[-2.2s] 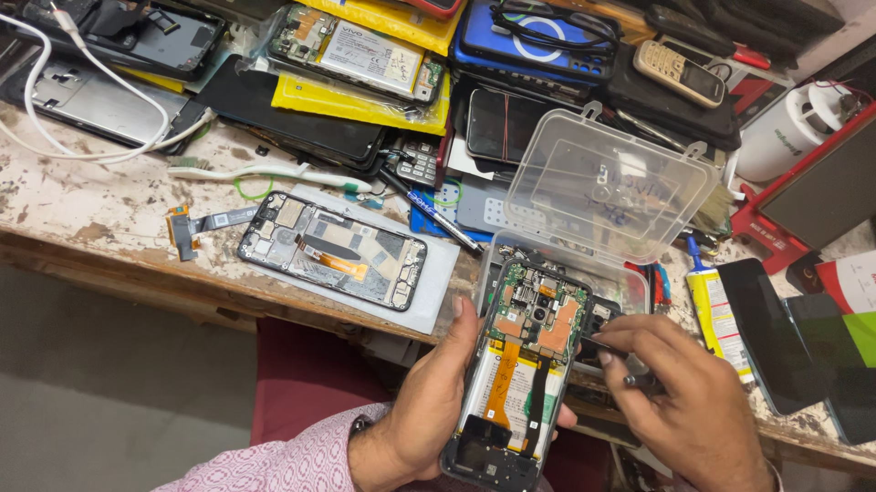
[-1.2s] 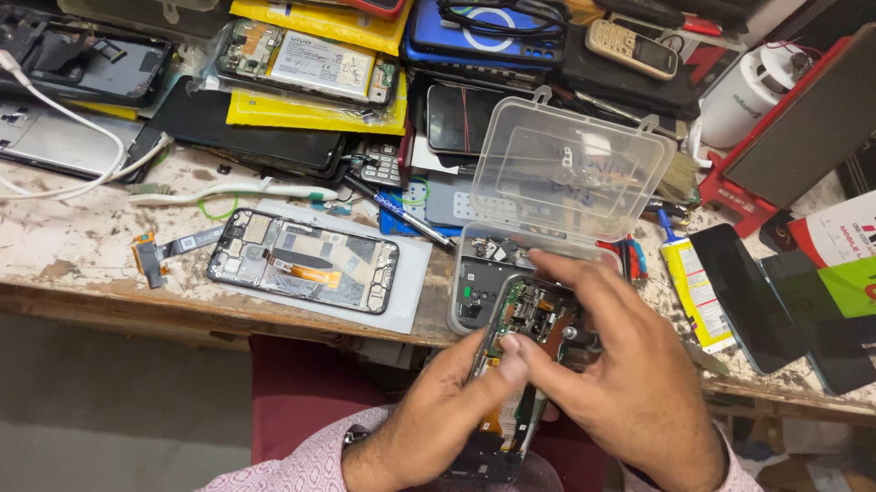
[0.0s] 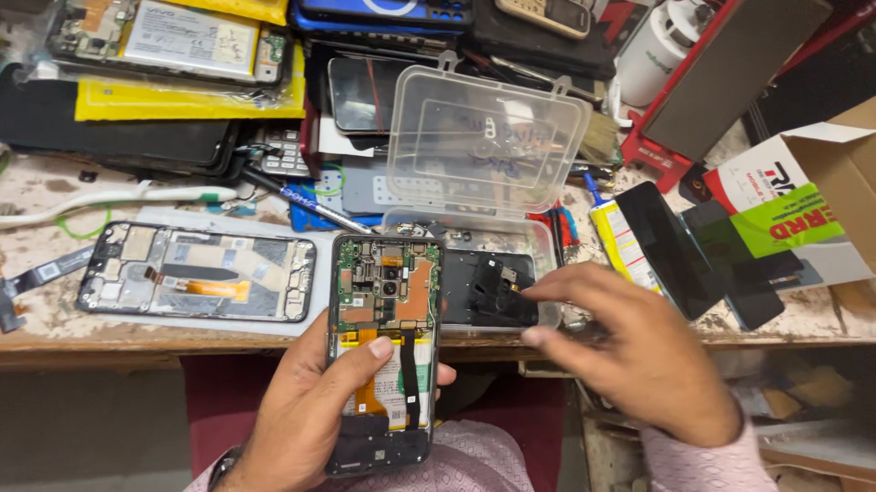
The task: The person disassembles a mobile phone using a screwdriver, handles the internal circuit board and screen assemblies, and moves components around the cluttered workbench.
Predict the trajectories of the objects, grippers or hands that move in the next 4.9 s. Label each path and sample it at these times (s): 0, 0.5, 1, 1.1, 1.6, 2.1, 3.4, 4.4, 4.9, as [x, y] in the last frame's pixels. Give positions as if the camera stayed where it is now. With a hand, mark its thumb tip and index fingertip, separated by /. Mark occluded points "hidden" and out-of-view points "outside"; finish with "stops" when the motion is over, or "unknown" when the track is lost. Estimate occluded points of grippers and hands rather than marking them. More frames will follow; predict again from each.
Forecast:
opened smartphone with exposed circuit board: [385, 353] [394, 354] [411, 350] [411, 351] [397, 350] [396, 362] [399, 358] [402, 360] [390, 357]
black motherboard cover with foil flap: [498, 291] [520, 272] [566, 247] [565, 247] [536, 257] [548, 274] [519, 300] [429, 340] [424, 331]
slim metal screwdriver: [591, 332] [593, 303] [646, 278] [648, 276] [615, 293] [621, 313] [648, 399] [538, 366] [518, 386]
left hand: [378, 343]/[407, 308] [389, 349]/[413, 295] [400, 355]/[418, 296] [410, 348]/[411, 277] [409, 351]/[355, 229] [379, 351]/[339, 240] [386, 344]/[426, 344] [401, 343]/[431, 343] [382, 326]/[417, 323]
right hand: [536, 337]/[538, 300] [557, 284]/[563, 276] [617, 244]/[620, 250] [618, 244]/[621, 248] [605, 246]/[595, 261] [617, 263]/[604, 273] [579, 335]/[597, 343] [476, 366]/[485, 279] [457, 382]/[486, 276]

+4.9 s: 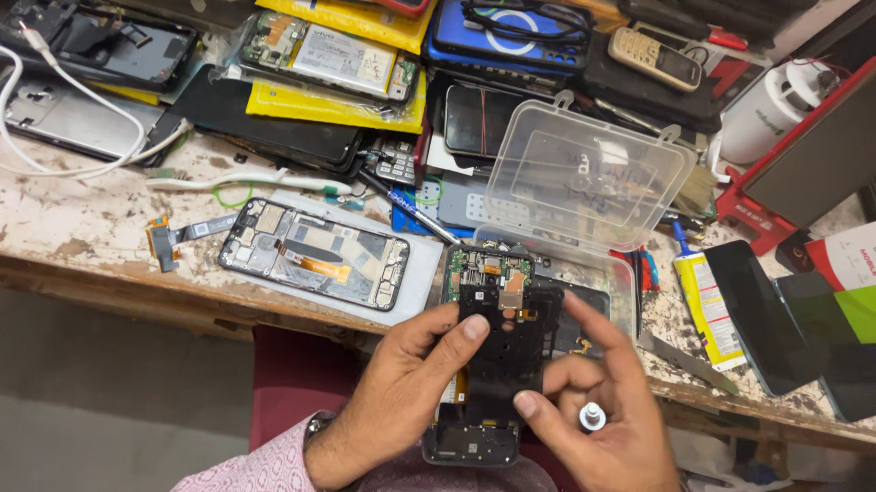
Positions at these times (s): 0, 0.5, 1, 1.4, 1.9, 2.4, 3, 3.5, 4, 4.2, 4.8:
opened smartphone with exposed circuit board: [476, 358] [475, 374] [479, 373] [475, 367] [498, 382] [491, 384] [485, 389] [485, 390] [491, 392] [495, 392] [506, 394]
black motherboard cover with foil flap: [508, 342] [504, 346] [506, 358] [547, 345] [518, 340] [513, 340] [507, 341] [501, 348] [503, 343] [509, 346] [521, 342]
slim metal screwdriver: [591, 417] [618, 433] [615, 440] [659, 420] [612, 430] [597, 430] [578, 424] [574, 424] [615, 410] [649, 409] [618, 379]
left hand: [476, 327]/[503, 333] [478, 336]/[509, 339] [485, 345]/[516, 353] [479, 357]/[459, 251] [475, 358]/[489, 278] [471, 341]/[494, 285] [471, 337]/[487, 293] [468, 343]/[485, 296] [467, 337]/[482, 295] [472, 339]/[484, 294] [487, 339]/[497, 285]
right hand: [529, 399]/[574, 303] [549, 405]/[542, 347] [554, 408]/[543, 367] [591, 388]/[590, 339] [553, 391]/[545, 350] [544, 393]/[536, 355] [538, 391]/[543, 340] [537, 391]/[544, 336] [557, 395]/[561, 317] [583, 375]/[600, 299] [562, 359]/[557, 312]

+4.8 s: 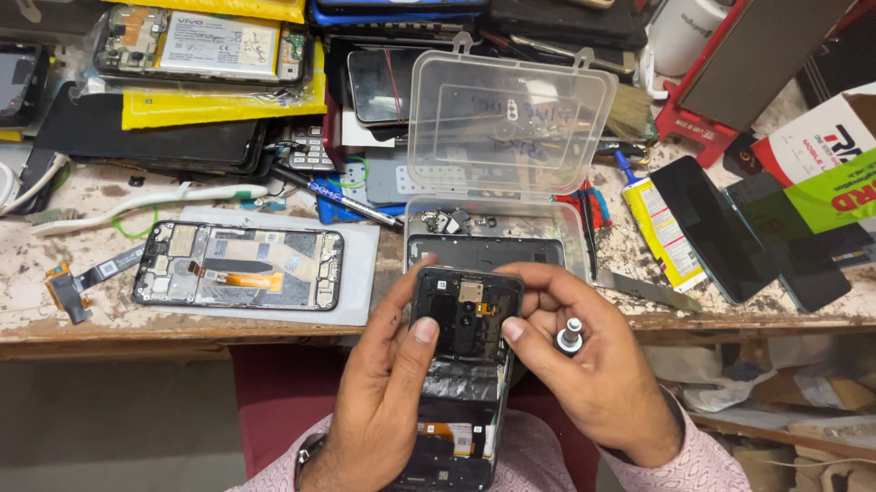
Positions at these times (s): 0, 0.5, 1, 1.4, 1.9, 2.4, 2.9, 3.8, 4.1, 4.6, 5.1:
opened smartphone with exposed circuit board: [458, 379] [453, 378] [464, 383] [445, 377] [451, 378] [436, 380] [451, 376] [463, 366] [463, 368] [442, 409] [460, 407]
black motherboard cover with foil flap: [465, 321] [461, 323] [471, 331] [451, 323] [459, 331] [450, 325] [465, 320] [484, 322] [482, 327] [461, 355] [466, 352]
slim metal screwdriver: [569, 338] [567, 340] [566, 354] [559, 350] [546, 353] [544, 351] [544, 338] [550, 348] [562, 351] [520, 352] [522, 336]
left hand: [427, 327]/[432, 266] [432, 335]/[455, 282] [437, 362]/[460, 287] [422, 355]/[440, 279] [429, 365]/[450, 287] [409, 374]/[361, 236] [425, 383]/[372, 252] [411, 376]/[441, 341] [417, 380]/[441, 345] [424, 419]/[448, 358] [435, 414]/[467, 336]
right hand: [510, 329]/[499, 281] [509, 345]/[497, 277] [509, 360]/[507, 287] [520, 362]/[509, 291] [497, 373]/[496, 319] [498, 359]/[514, 260] [490, 339]/[503, 268] [502, 345]/[530, 277] [506, 344]/[528, 283] [465, 363]/[464, 294] [473, 335]/[465, 290]

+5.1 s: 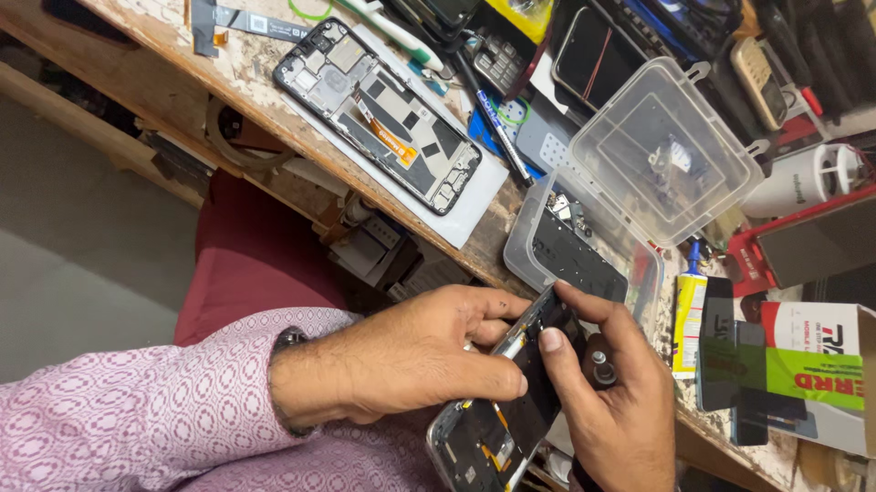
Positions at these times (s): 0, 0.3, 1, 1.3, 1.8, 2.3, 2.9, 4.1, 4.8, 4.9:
opened smartphone with exposed circuit board: [509, 390] [518, 389] [534, 389] [528, 387] [523, 385] [519, 373] [531, 373] [524, 364] [525, 356] [523, 356]
black motherboard cover with foil flap: [547, 347] [551, 346] [563, 347] [561, 342] [562, 343] [572, 322] [567, 319] [574, 327] stops
slim metal screwdriver: [601, 366] [604, 369] [615, 369] [619, 376] [606, 390] [620, 434] [641, 414] [600, 464] [563, 453] [564, 453]
left hand: [515, 386]/[560, 335] [520, 379]/[563, 336] [533, 391]/[575, 347] [529, 403]/[576, 351] [521, 413]/[588, 332] [521, 388]/[576, 317] [525, 386]/[572, 307] [518, 333]/[555, 297] [521, 354]/[554, 299] [521, 354]/[557, 299]
right hand: [552, 335]/[565, 293] [556, 337]/[564, 289] [567, 341]/[567, 286] [556, 363]/[572, 283] [560, 372]/[588, 301] [544, 408]/[570, 347] [596, 360]/[590, 369] [539, 393]/[566, 369] [529, 389]/[539, 367] [526, 386]/[537, 366]

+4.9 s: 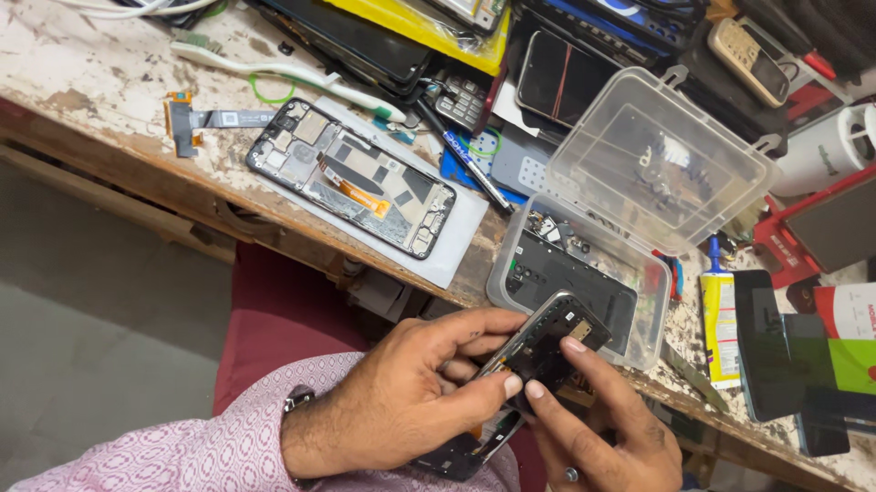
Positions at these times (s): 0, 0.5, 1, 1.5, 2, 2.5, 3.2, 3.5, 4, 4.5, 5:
opened smartphone with exposed circuit board: [506, 385] [507, 391] [506, 393] [508, 390] [511, 391] [524, 390] [516, 401] [518, 412] [517, 409] [506, 395] [510, 395]
black motherboard cover with foil flap: [556, 347] [548, 350] [548, 350] [552, 337] [552, 338] [653, 319] [566, 365] [563, 382] [566, 383] [556, 366] [559, 361]
slim metal screwdriver: [572, 474] [571, 478] [562, 483] [595, 461] [578, 462] [757, 377] [671, 382] [664, 373] [658, 368] [667, 382] [653, 409]
left hand: [501, 385]/[535, 322] [492, 364]/[526, 325] [485, 357]/[520, 329] [487, 374]/[529, 318] [493, 378]/[526, 312] [483, 390]/[521, 307] [524, 381]/[535, 395] [528, 392]/[541, 399] [528, 393]/[544, 399] [519, 372]/[536, 380] [517, 369]/[538, 377]
right hand: [530, 408]/[531, 390] [519, 411]/[526, 394] [516, 415]/[519, 399] [547, 390]/[561, 378] [545, 387]/[562, 383] [728, 330]/[729, 338] [617, 343]/[617, 315] [584, 355]/[583, 326] [589, 354]/[582, 342] [619, 373]/[606, 343] [628, 381]/[611, 364]

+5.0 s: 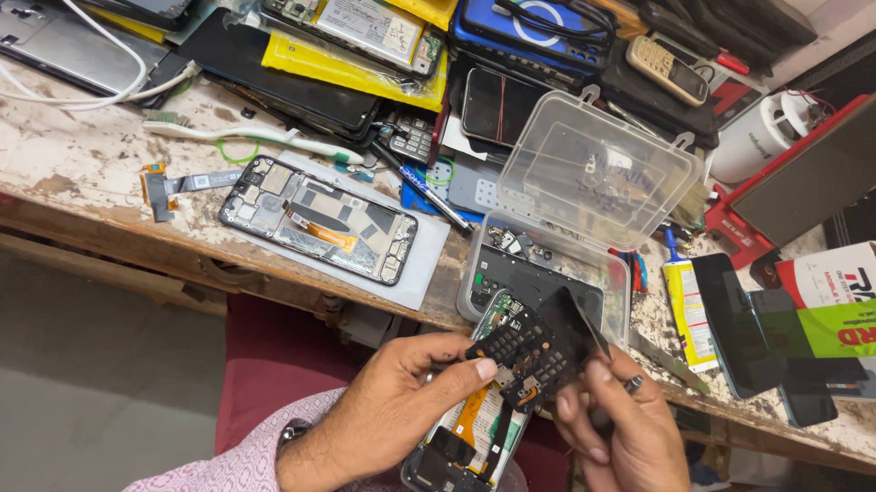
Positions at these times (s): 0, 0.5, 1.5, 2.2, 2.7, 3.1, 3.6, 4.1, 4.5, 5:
opened smartphone with exposed circuit board: [482, 396] [482, 395] [496, 384] [496, 383] [501, 393] [493, 398] [487, 396] [487, 418] [497, 421] [500, 404]
black motherboard cover with foil flap: [528, 359] [576, 394] [540, 352] [532, 350] [525, 361] [518, 364] [507, 357] [508, 378] [514, 385] [513, 357]
slim metal screwdriver: [623, 392] [685, 416] [616, 429] [606, 431] [595, 455] [587, 456] [606, 444] [606, 406] [605, 406] [607, 454]
left hand: [484, 371]/[507, 376] [496, 416]/[493, 294] [472, 391]/[493, 304] [478, 370]/[492, 323] [471, 361]/[486, 330] [467, 354]/[486, 340] [463, 353]/[480, 340] [464, 369]/[479, 355] [480, 378]/[511, 350] [482, 358]/[505, 320]
right hand: [597, 370]/[580, 356] [638, 401]/[629, 389] [563, 398]/[604, 342] [551, 394]/[591, 344] [539, 408]/[593, 362] [533, 417]/[583, 364] [553, 399]/[591, 360] [561, 378]/[557, 370] [560, 384]/[557, 381] [541, 423]/[562, 381]

